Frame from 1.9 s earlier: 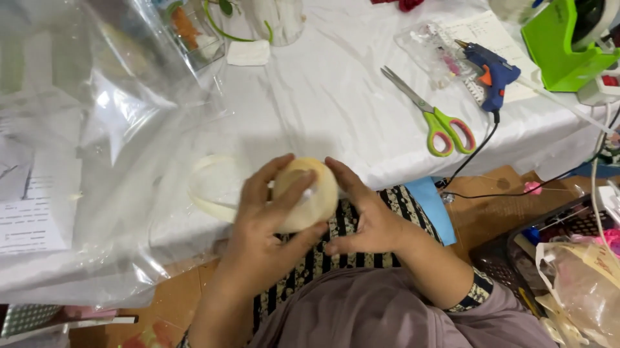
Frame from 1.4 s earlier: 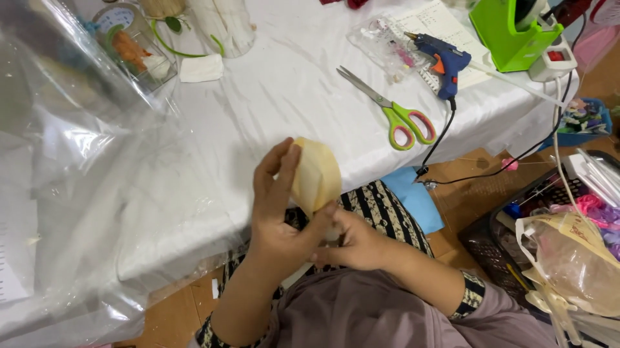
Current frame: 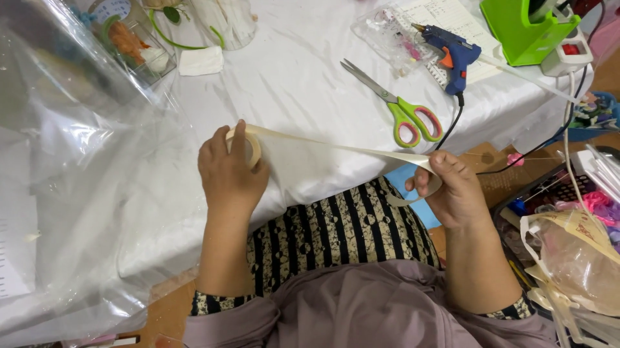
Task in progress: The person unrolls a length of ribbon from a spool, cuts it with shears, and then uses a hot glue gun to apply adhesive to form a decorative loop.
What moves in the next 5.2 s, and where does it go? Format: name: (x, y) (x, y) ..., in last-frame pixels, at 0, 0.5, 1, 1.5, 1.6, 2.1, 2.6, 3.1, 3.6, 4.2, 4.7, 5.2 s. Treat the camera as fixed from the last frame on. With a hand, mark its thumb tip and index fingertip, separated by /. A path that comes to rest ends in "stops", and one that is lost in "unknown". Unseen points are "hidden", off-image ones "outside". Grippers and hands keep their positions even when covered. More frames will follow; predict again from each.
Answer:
left hand: (259, 164)/(240, 125) (360, 178)/(356, 136) (338, 166)/(352, 154) (300, 155)/(319, 144) (301, 157)/(315, 142) (304, 169)/(308, 143) (306, 174)/(312, 153) (302, 172)/(311, 156) (303, 174)/(314, 158) (323, 187)/(320, 160) (342, 155)/(353, 151) (325, 142)/(337, 142)
right hand: (433, 157)/(427, 167) (444, 166)/(426, 163) (391, 149)/(386, 138) (317, 120)/(324, 109) (317, 115)/(325, 106) (331, 106)/(342, 109) (342, 109)/(361, 90) (352, 117)/(370, 96) (362, 112)/(367, 101) (364, 112)/(377, 101) (368, 114)/(385, 101) (418, 121)/(423, 110)

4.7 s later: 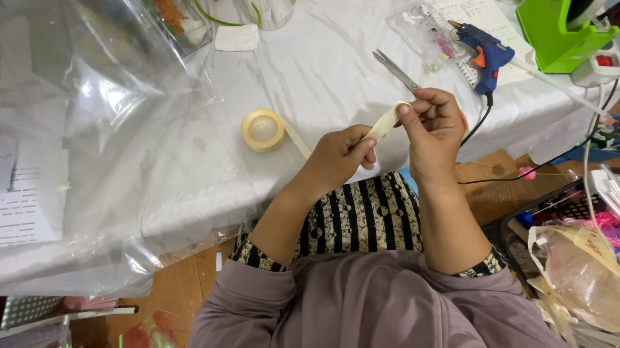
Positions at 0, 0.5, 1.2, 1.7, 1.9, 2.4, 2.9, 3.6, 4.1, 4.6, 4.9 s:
green-handled scissors: (415, 88) (426, 97) (437, 140) (415, 172) (422, 166) (429, 169) (424, 173) (414, 160) (421, 159) (409, 154) (406, 162)
left hand: (372, 141)/(382, 139) (354, 128)/(365, 130) (352, 123)/(363, 126) (356, 125)/(365, 132) (357, 132)/(365, 139) (357, 134)/(365, 145) (357, 137)/(364, 147) (360, 142)/(367, 151) (359, 141)/(367, 151) (359, 145)/(367, 155) (360, 147)/(367, 156)
right hand: (400, 104)/(419, 93) (445, 119)/(451, 108) (437, 185)/(428, 175) (459, 216)/(410, 216) (467, 211)/(418, 212) (474, 212)/(434, 216) (468, 219)/(427, 223) (463, 200)/(408, 210) (475, 195)/(418, 209) (467, 191)/(403, 208) (474, 194)/(401, 216)

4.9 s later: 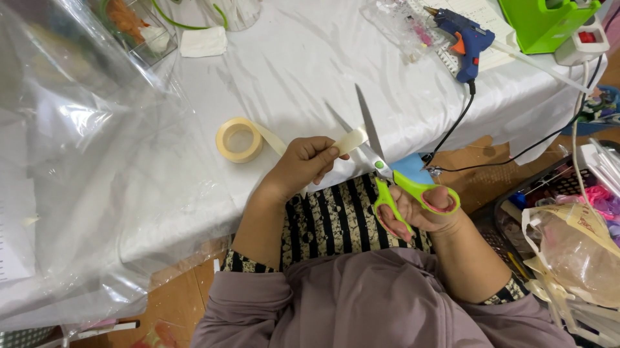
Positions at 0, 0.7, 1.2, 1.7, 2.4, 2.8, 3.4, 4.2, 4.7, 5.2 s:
green-handled scissors: (380, 165) (389, 154) (382, 148) (380, 152) (392, 141) (342, 197) (291, 210) (277, 215) stops
cut length of cream ribbon: hidden hidden hidden hidden (326, 128) (170, 142) (186, 179) (201, 193) stops
left hand: (336, 149)/(345, 158) (339, 152)/(348, 161) (340, 154)/(349, 163) (339, 155)/(349, 165) (321, 136)/(335, 140) (172, 142)/(181, 129) (197, 175)/(204, 171) (215, 187)/(225, 184) stops
right hand: (454, 189)/(385, 215) (453, 180)/(395, 201) (453, 180)/(380, 202) (444, 189)/(385, 204) (455, 182)/(387, 196) (406, 222)/(361, 240) (347, 218)/(340, 246) (327, 231)/(308, 261) (324, 233)/(310, 261) (322, 233)/(316, 256)

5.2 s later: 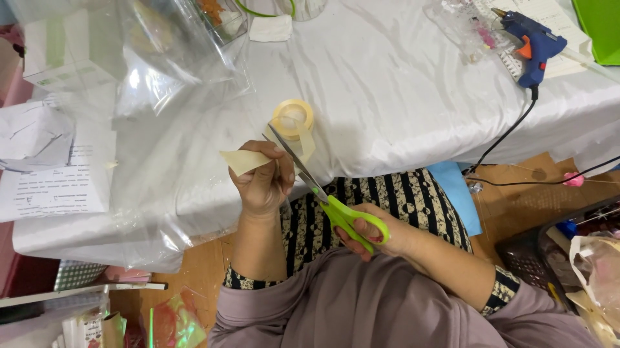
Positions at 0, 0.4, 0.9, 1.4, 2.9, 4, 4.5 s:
green-handled scissors: (318, 193) (332, 186) (340, 173) (346, 164) (347, 187) (347, 186) (360, 179)
cut length of cream ribbon: (254, 160) (252, 159) (265, 147) (214, 182) (318, 196) (318, 197) (323, 193)
left hand: (266, 157)/(277, 156) (261, 152)/(276, 160) (253, 146)/(266, 134) (162, 158)/(140, 154) (339, 153)/(333, 156) (343, 166)/(335, 169) (340, 165)/(336, 170)
right hand: (359, 219)/(347, 242) (365, 222)/(348, 234) (369, 219)/(347, 223) (375, 212)/(353, 217) (395, 239)/(349, 232) (396, 238)/(361, 236) (373, 231)/(368, 221)

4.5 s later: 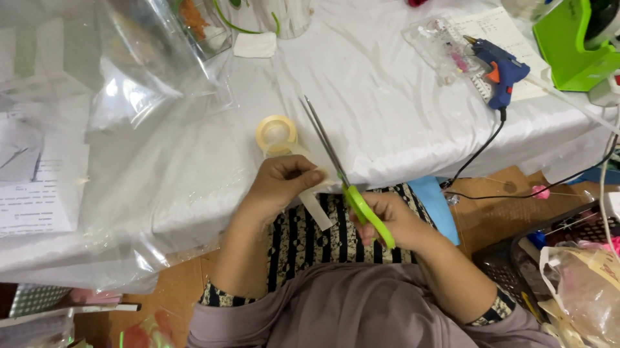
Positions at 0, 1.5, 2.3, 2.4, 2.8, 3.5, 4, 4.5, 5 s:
cream ribbon spool: (276, 134) (371, 17) (375, 20) (374, 30) (381, 33) stops
green-handled scissors: (346, 184) (401, 100) stops
cut length of cream ribbon: (310, 198) (186, 195) (223, 189) (232, 187) (271, 158) (362, 54) (410, 44) (365, 55) (398, 59)
clear plastic sheet: (182, 174) (182, 174) (182, 174) (182, 174) (182, 174) (182, 174) (180, 166) (174, 164) (222, 176)
left hand: (327, 171)/(323, 175) (124, 194)/(136, 178) (189, 188)/(200, 183) (200, 184)/(214, 181) (276, 167)/(289, 155) (251, 182)/(239, 151) (220, 184)/(211, 164) (221, 183)/(218, 174) (269, 188)/(265, 179)
right hand: (359, 234)/(354, 226) (376, 36)/(386, 42) (382, 21)/(378, 32) (388, 39)/(376, 22) (287, 216)/(273, 151) (362, 53)/(367, 62) (409, 34)/(438, 5) (364, 64)/(370, 27) (300, 175)/(301, 123)

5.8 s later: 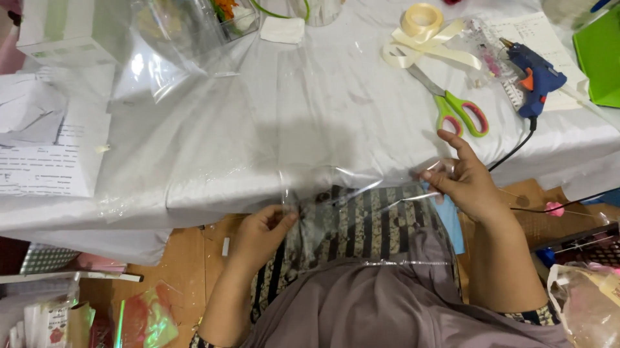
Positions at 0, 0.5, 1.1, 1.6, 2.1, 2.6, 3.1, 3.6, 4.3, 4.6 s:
blue hot glue gun: (538, 74) (538, 74) (538, 74) (538, 74) (538, 74) (538, 74) (538, 74) (538, 74) (558, 50) outside
clear plastic sheet: (358, 159) (347, 139) (346, 151) (348, 158) (349, 153) (340, 130) (344, 126) (346, 136) stops
left hand: (296, 213)/(292, 212) (267, 181)/(270, 179) (286, 220)/(288, 213) (289, 227)/(294, 228) (268, 213)/(269, 212) (334, 178)/(321, 139) (341, 199)/(330, 159) (325, 161)/(313, 122) stops
right hand: (427, 176)/(443, 134) (426, 208)/(443, 151) (419, 228)/(431, 172) (415, 195)/(427, 145) (398, 184)/(395, 149) (400, 194)/(407, 167) (393, 187)/(402, 143) (450, 155)/(467, 130) (544, 83)/(556, 96) (617, 62)/outside

